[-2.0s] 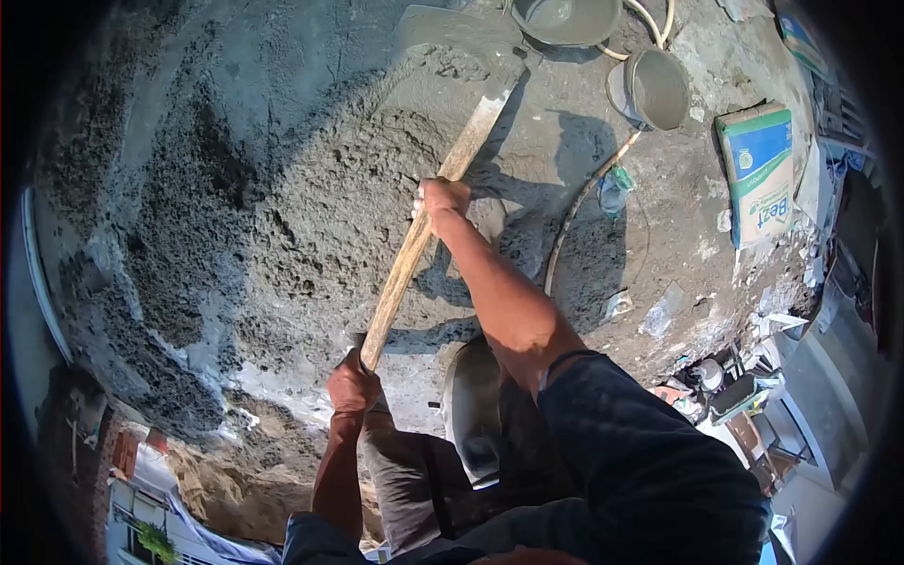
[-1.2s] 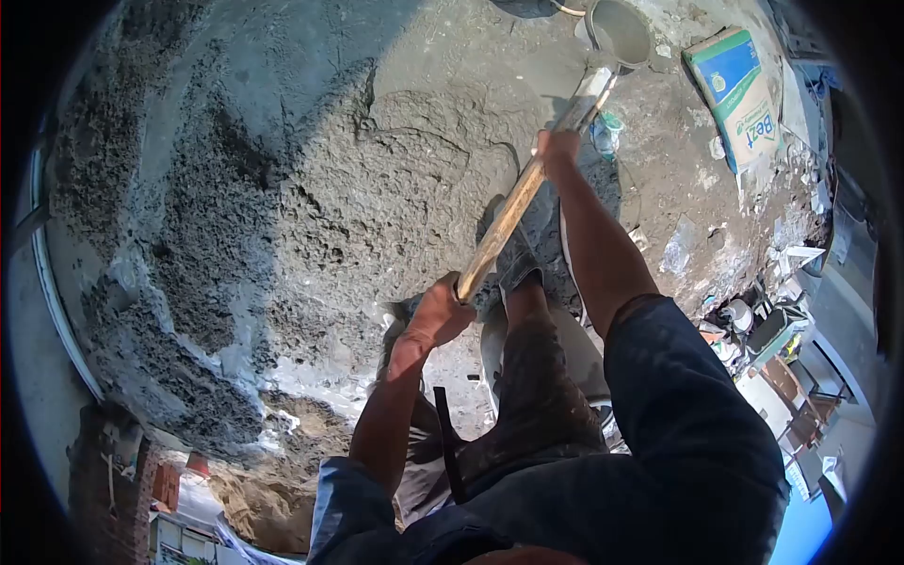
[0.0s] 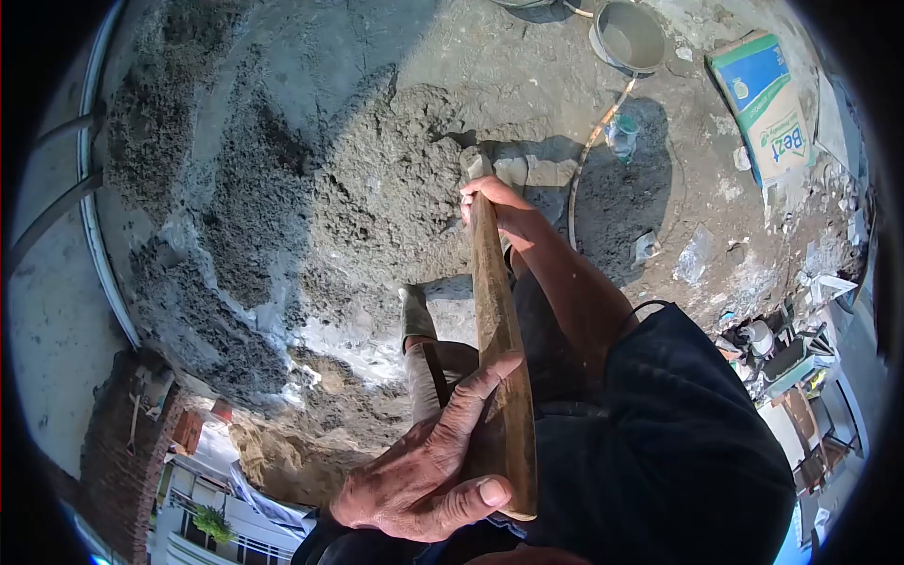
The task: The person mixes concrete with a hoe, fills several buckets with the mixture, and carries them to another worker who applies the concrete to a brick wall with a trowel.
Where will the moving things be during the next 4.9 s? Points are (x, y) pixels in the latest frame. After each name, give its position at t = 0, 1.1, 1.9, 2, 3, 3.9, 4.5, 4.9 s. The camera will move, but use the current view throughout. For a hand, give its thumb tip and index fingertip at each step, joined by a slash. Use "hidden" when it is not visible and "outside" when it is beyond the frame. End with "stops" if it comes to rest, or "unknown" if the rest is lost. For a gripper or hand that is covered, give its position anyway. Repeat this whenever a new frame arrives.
wooden-handled hoe: (487, 254) (611, 106) (466, 177) (430, 217) (696, 173) (620, 154) (490, 218) (406, 310)
left hand: (504, 477)/(496, 347) (506, 218)/(497, 199) (429, 311)/(424, 302) (399, 356)/(393, 340) (844, 432)/(837, 302) (501, 277)/(495, 260) (432, 337)/(423, 322) (369, 436)/(360, 421)
right hand: (463, 184)/(471, 189) (621, 72)/(626, 77) (477, 111)/(479, 113) (439, 148)/(442, 148) (608, 107)/(613, 115) (641, 111)/(643, 115) (512, 147)/(514, 150) (420, 242)/(422, 245)

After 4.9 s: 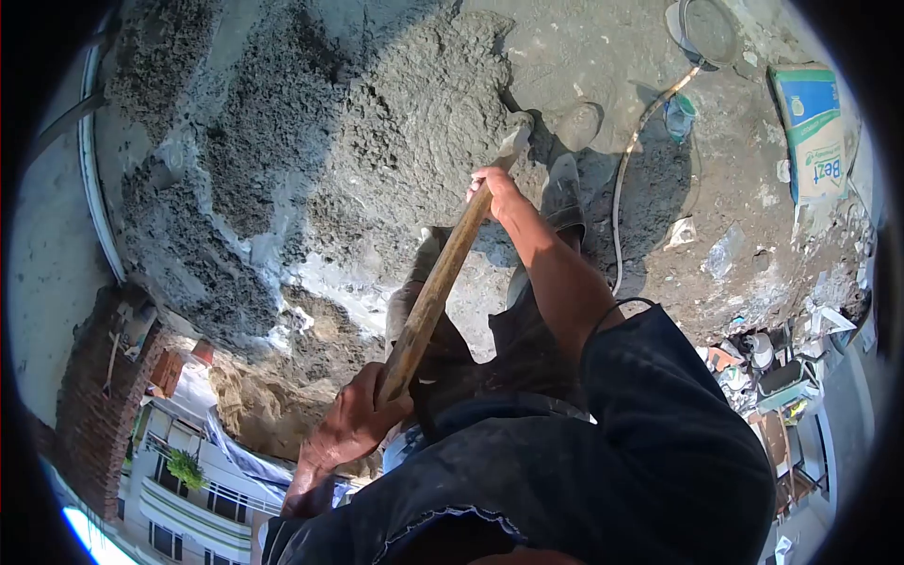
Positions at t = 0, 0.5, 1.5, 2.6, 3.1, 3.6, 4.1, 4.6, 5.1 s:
wooden-handled hoe: (463, 237) (685, 139) (641, 35) (461, 165) (764, 2) (652, 9) (629, 61) (495, 59) (491, 48)
right hand: (475, 167)/(477, 171) (591, 92)/(600, 101) outside (451, 99)/(457, 101) outside outside (623, 8)/(632, 17) (586, 29)/(570, 40) unknown

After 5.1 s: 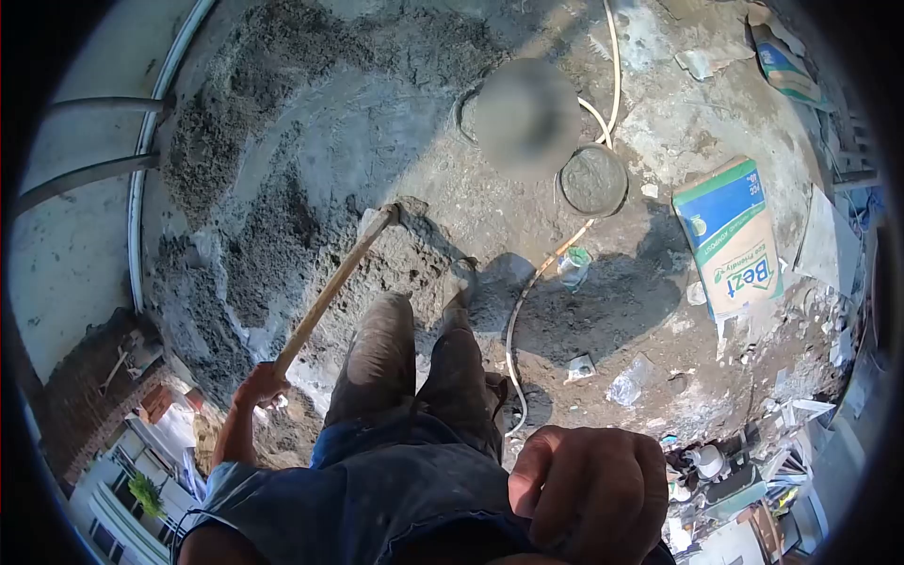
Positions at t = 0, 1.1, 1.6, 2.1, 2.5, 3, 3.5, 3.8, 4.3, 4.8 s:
wooden-handled hoe: (331, 290) hidden hidden hidden hidden (300, 352) (300, 352) (300, 352) hidden hidden
small grey mortar bucket: (592, 181) (592, 181) (593, 188) (532, 355) (419, 407) (417, 368) (497, 423) (529, 461) (527, 510) (485, 508)
dark grey mortar bucket: (487, 113) (487, 113) (515, 108) (490, 90) (538, 98) (637, 258) (675, 372) (679, 423) (653, 486) (597, 515)
left hand: (289, 381)/(282, 380) (466, 114)/(469, 124) (503, 75)/(506, 89) (528, 38)/(511, 51) (582, 64)/(563, 66) (712, 231)/(702, 231) (717, 401)/(713, 406) (706, 454)/(704, 458) (670, 514)/(666, 518) (612, 535)/(609, 538)
right hand: outside (569, 195)/(577, 199) (598, 195)/(591, 207) (528, 361)/(533, 361) (433, 434)/(420, 417) (393, 418)/(390, 396) (467, 467)/(475, 458) (506, 498)/(516, 496) (510, 538)/(519, 539) (471, 531)/(476, 527)

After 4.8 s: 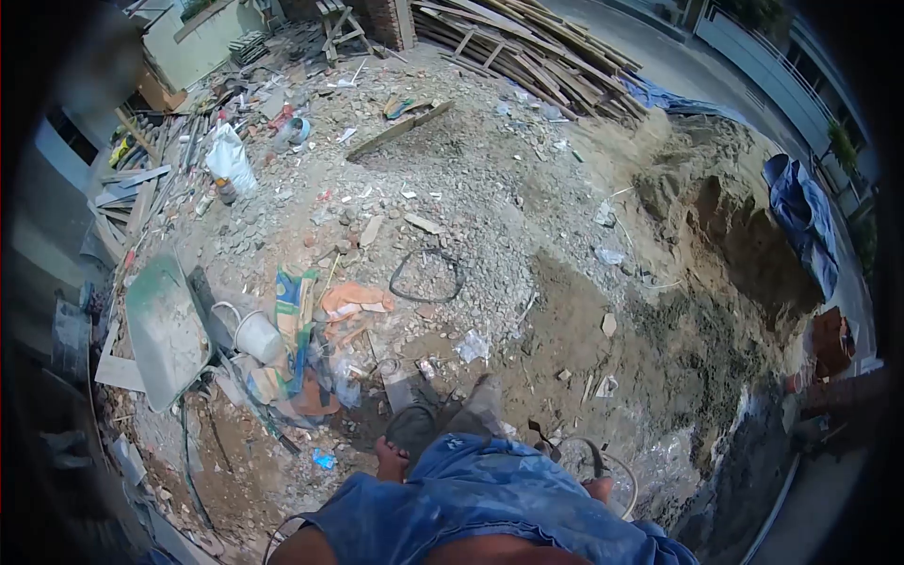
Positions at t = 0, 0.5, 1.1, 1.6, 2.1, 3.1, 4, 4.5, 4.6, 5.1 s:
small grey mortar bucket: (576, 463) (619, 353) (645, 223) (615, 180) (563, 93) (501, 56) (429, 23) (403, 23) (400, 25) (378, 24)
dark grey mortar bucket: (411, 431) (454, 300) (509, 197) (503, 153) (475, 106) (435, 74) (388, 54) (363, 49) (359, 50) (338, 49)
left hand: (380, 433)/(388, 443) (435, 287)/(443, 291) (495, 177)/(504, 178) (490, 137)/(497, 138) (465, 89)/(469, 91) (424, 64)/(430, 62) (378, 47)/(383, 45) (355, 42)/(359, 41) (350, 43)/(355, 41) (331, 41)/(335, 38)
right hand: (607, 474)/(598, 476) (643, 360)/(641, 360) (671, 223)/(666, 225) (632, 177)/(635, 180) (579, 89)/(576, 90) (510, 52)/(513, 53) (437, 17)/(437, 20) (411, 16)/(411, 18) (408, 19)/(407, 21) (386, 18)/(385, 19)

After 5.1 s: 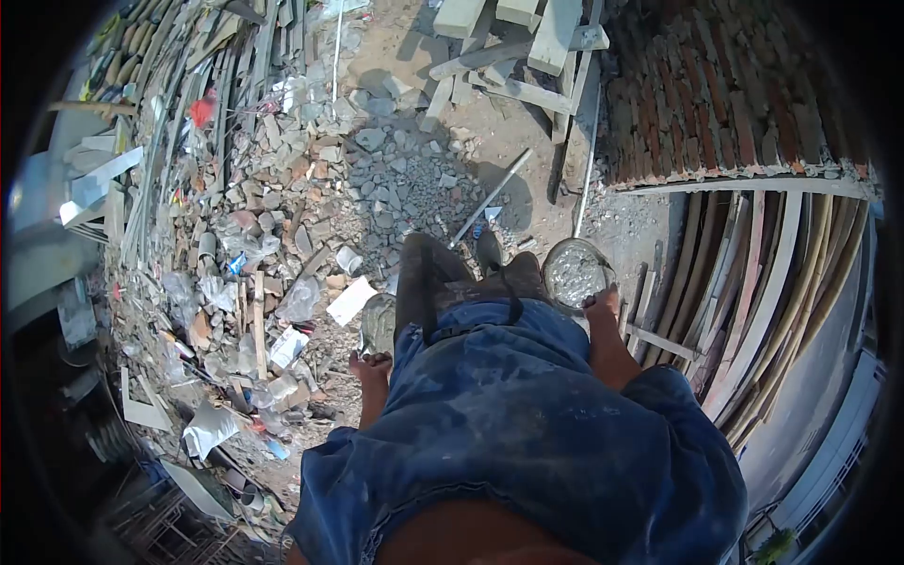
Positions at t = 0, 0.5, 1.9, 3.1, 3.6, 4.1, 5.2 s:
small grey mortar bucket: (576, 274) (538, 205) (401, 57) outside outside outside hidden
dark grey mortar bucket: (380, 325) (348, 255) (286, 26) outside outside outside hidden
left hand: (353, 349)/(365, 356) (315, 270)/(324, 277) (256, 21)/(257, 23) outside outside outside unknown
right hand: (613, 280)/(603, 288) (578, 208)/(570, 215) (419, 62)/(410, 65) outside outside outside unknown

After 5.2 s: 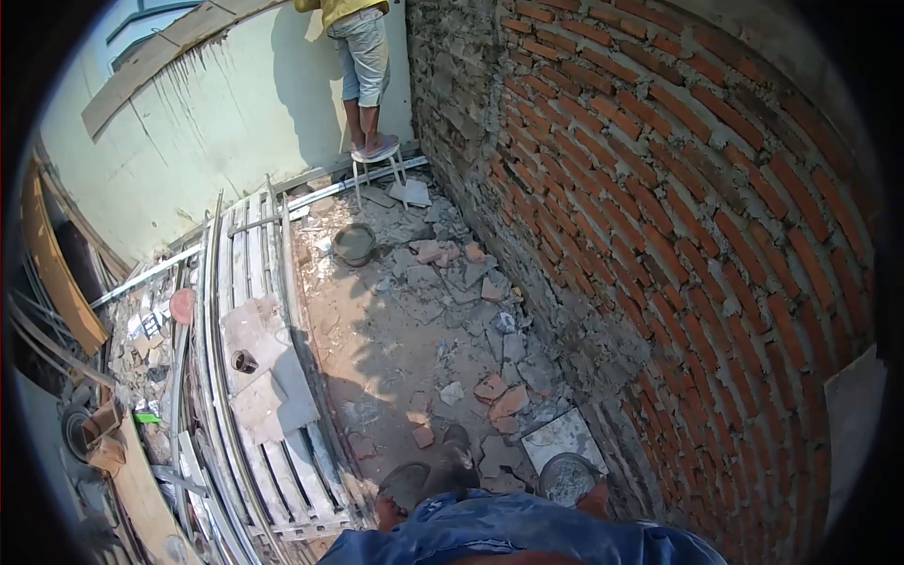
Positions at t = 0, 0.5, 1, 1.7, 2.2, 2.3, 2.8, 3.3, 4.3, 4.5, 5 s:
small grey mortar bucket: (568, 480) (519, 381) (443, 268) (400, 246) (397, 242) (397, 241) (400, 238) (365, 178) (377, 32) (377, 32) hidden
dark grey mortar bucket: (405, 487) (370, 407) (349, 319) (345, 276) (346, 281) stops
left hand: (389, 492)/(387, 499) (349, 391)/(347, 398) (329, 304)/(330, 306) (329, 269)/(331, 270) (332, 272)/(334, 269) (329, 275)/(332, 272) (338, 317)/(339, 324) (287, 346)/(292, 351) (293, 187)/(298, 190) (284, 132)/(290, 134) (219, 35)/(224, 14)
right hand: (610, 473)/(599, 479) (560, 390)/(551, 398) (476, 290)/(473, 300) (420, 264)/(428, 269) (415, 260)/(424, 266) (416, 260)/(424, 265) (419, 260)/(427, 262) (384, 168)/(388, 166) (412, 186)/(418, 186) (421, 249)/(430, 255) (439, 249)/(442, 253)

